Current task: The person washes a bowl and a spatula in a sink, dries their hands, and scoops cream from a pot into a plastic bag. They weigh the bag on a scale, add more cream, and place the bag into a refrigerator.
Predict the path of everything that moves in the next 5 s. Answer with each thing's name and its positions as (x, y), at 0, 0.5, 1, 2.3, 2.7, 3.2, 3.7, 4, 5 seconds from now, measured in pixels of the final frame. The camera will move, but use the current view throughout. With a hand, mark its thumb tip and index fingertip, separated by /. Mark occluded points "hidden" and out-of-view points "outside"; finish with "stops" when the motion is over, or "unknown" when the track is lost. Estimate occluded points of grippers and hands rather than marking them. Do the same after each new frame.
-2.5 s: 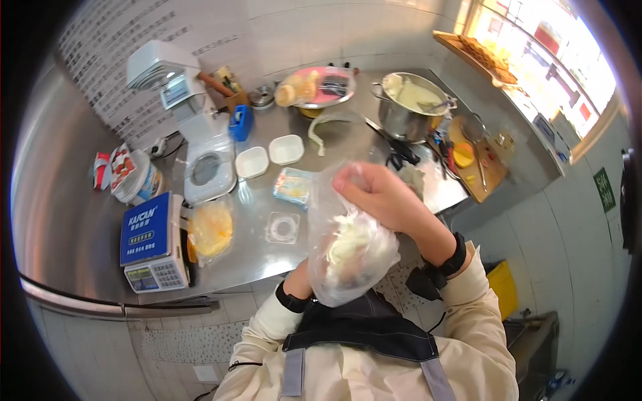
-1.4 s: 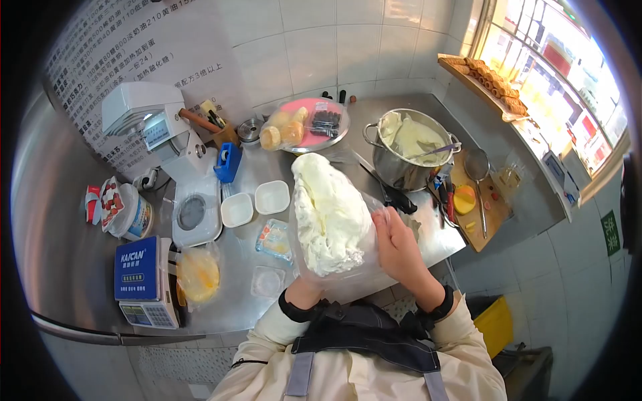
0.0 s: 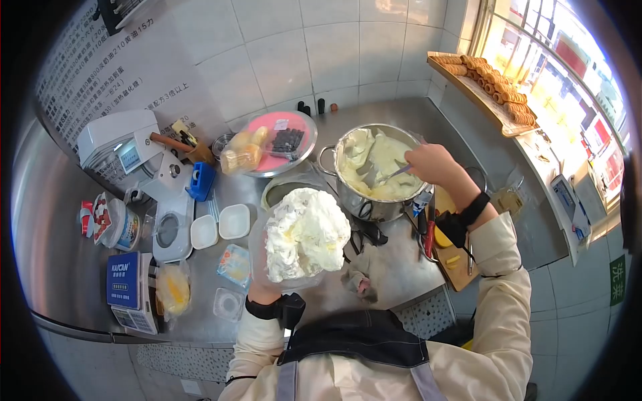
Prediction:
clear plastic bag of cream: (303, 237) (269, 246) (307, 235) (300, 227) (302, 226) (308, 237) (303, 238) (320, 242) (324, 235)
white spatula with purple handle: (393, 173) (398, 138) (359, 192) (363, 189) (358, 188) (347, 205) (407, 190) (356, 180) (367, 171)
left hand: (280, 241)/(286, 215) (247, 249)/(266, 223) (322, 248)/(307, 215) (311, 238)/(298, 209) (302, 235)/(290, 208) (321, 254)/(310, 218) (317, 256)/(306, 219) (339, 262)/(334, 229) (344, 259)/(335, 226)
right hand: (415, 170)/(416, 166) (459, 164)/(458, 160) (423, 219)/(423, 232) (430, 217)/(433, 223) (428, 222)/(431, 219) (434, 233)/(419, 216) (477, 216)/(467, 205) (435, 211)/(425, 232) (444, 225)/(443, 203)

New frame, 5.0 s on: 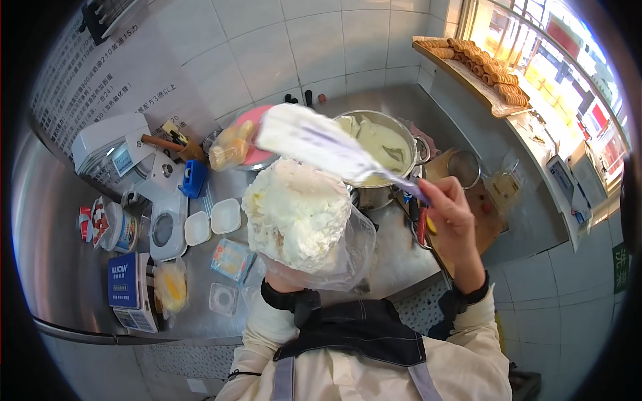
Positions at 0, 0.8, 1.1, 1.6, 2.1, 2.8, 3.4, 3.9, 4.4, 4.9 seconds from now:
clear plastic bag of cream: (303, 223) (294, 200) (283, 203) (282, 199) (276, 203) (270, 212) (275, 194) (278, 197) (273, 204) (277, 221)
white spatula with purple handle: (341, 155) (398, 163) (383, 173) (365, 177) (364, 184) (368, 182) (337, 203) (344, 216) (400, 165) (398, 156)
left hand: (324, 246)/(312, 213) (308, 225)/(289, 197) (301, 222)/(286, 204) (302, 227)/(310, 211) (305, 220)/(283, 201) (297, 232)/(290, 213) (301, 219)/(295, 203) (308, 229)/(304, 205) (289, 218)/(264, 192) (262, 247)/(248, 217)
right hand: (427, 208)/(422, 184) (440, 220)/(437, 202) (437, 230)/(428, 222) (424, 233)/(416, 224) (425, 234)/(417, 225) (424, 236)/(415, 228) (394, 247)/(385, 239) (394, 246)/(373, 255) (431, 198)/(433, 182) (432, 204)/(433, 192)

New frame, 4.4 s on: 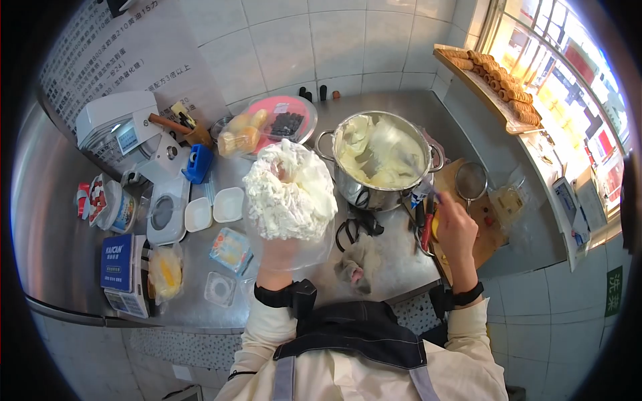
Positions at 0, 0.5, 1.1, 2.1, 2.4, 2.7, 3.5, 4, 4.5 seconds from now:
clear plastic bag of cream: (289, 197) (291, 216) (282, 208) (294, 205) (291, 207) (293, 208) (294, 216) (277, 254) (153, 320)
white spatula with purple handle: (413, 170) (411, 161) (384, 162) (390, 177) (390, 177) (390, 177) (390, 177) (390, 177) hidden
small white and blue carton: (422, 188) (422, 188) (422, 188) (422, 184) (428, 195) (407, 221) (403, 214) stops
left hand: (304, 213)/(281, 184) (273, 241)/(260, 208) (260, 225)/(284, 195) (281, 210)/(312, 178) (283, 220)/(314, 187) (286, 222)/(318, 188) (297, 217)/(316, 173) (264, 264)/(276, 217) (144, 348)/(120, 308)
right hand: (444, 206)/(447, 191) (443, 212)/(446, 200) (425, 210)/(430, 199) (430, 181)/(443, 181) (435, 194)/(449, 189) (419, 220)/(422, 206) (412, 221)/(419, 204) (320, 224)/(317, 220) (171, 325)/(153, 283)

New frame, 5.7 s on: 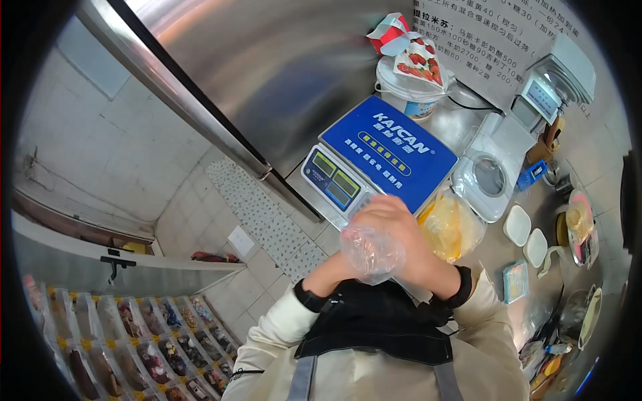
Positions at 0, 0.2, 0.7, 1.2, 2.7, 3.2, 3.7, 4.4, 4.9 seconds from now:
clear plastic bag of cream: (371, 246) (376, 231) (368, 154) (384, 142) (389, 149) (389, 149) (435, 145) (518, 390) (532, 400)
left hand: (397, 246)/(401, 226) (409, 194)/(412, 190) (363, 114)/(383, 123) (327, 182)/(338, 180) (311, 213)/(320, 211) (351, 155)/(355, 133) (445, 176)/(445, 178) (540, 374)/(544, 372) unknown
right hand: (357, 243)/(355, 224) (333, 218)/(342, 211) (305, 168)/(317, 131) (395, 164)/(403, 144) (442, 247)/(439, 238) (439, 253)/(435, 245) (447, 340)/(468, 335) outside (530, 398)/(542, 394)

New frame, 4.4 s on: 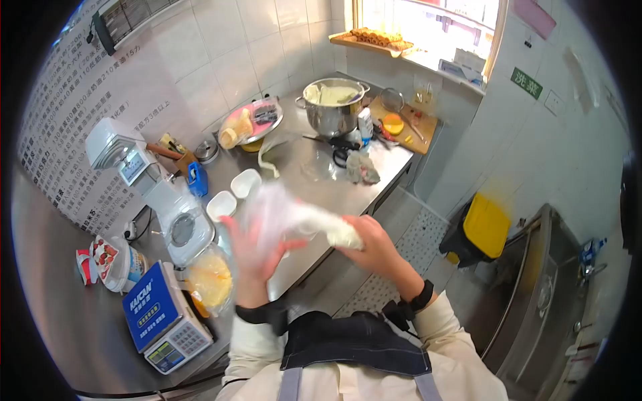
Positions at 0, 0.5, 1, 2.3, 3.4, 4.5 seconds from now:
clear plastic bag of cream: (306, 221) (337, 182) (316, 119) (313, 140) (296, 126) (288, 131)
white spatula with purple handle: hidden (348, 94) (348, 94) (348, 94) (348, 94) (318, 89)
left hand: (240, 220)/(267, 199) (304, 178)/(324, 149) (288, 104)/(301, 106) (285, 142)/(282, 135) (305, 132)/(289, 119) (300, 138)/(282, 125)
right hand: (341, 247)/(341, 221) (364, 171)/(357, 154) (349, 132)/(340, 109) (313, 103)/(316, 112) (345, 112)/(340, 106) (366, 78)/(370, 82)

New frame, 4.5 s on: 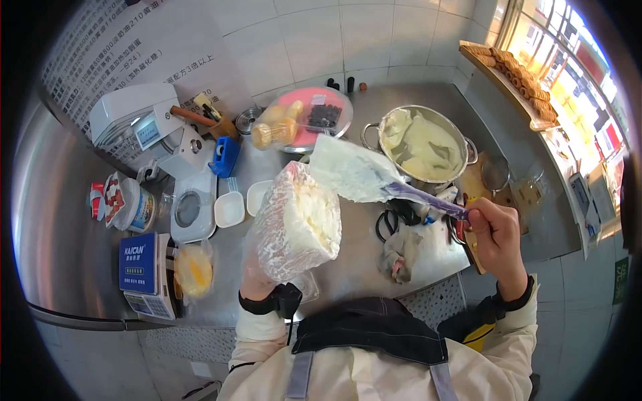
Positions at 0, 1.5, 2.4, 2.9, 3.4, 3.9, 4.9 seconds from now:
clear plastic bag of cream: (296, 223) (286, 248) (173, 366) (118, 288) (127, 262) (124, 267) (134, 256)
white spatula with purple handle: (376, 180) (441, 162) (443, 151) stops
left hand: (300, 254)/(284, 217) (302, 271)/(301, 246) (169, 377)/(155, 362) (113, 303)/(107, 289) (116, 280)/(110, 267) (121, 329)/(123, 327) (134, 267)/(129, 256)
right hand: (469, 211)/(471, 221) (466, 163)/(468, 164) (154, 334)/(154, 329) (144, 260)/(143, 254) (178, 270)/(177, 267) (153, 310)/(150, 311) (156, 330)/(154, 330)

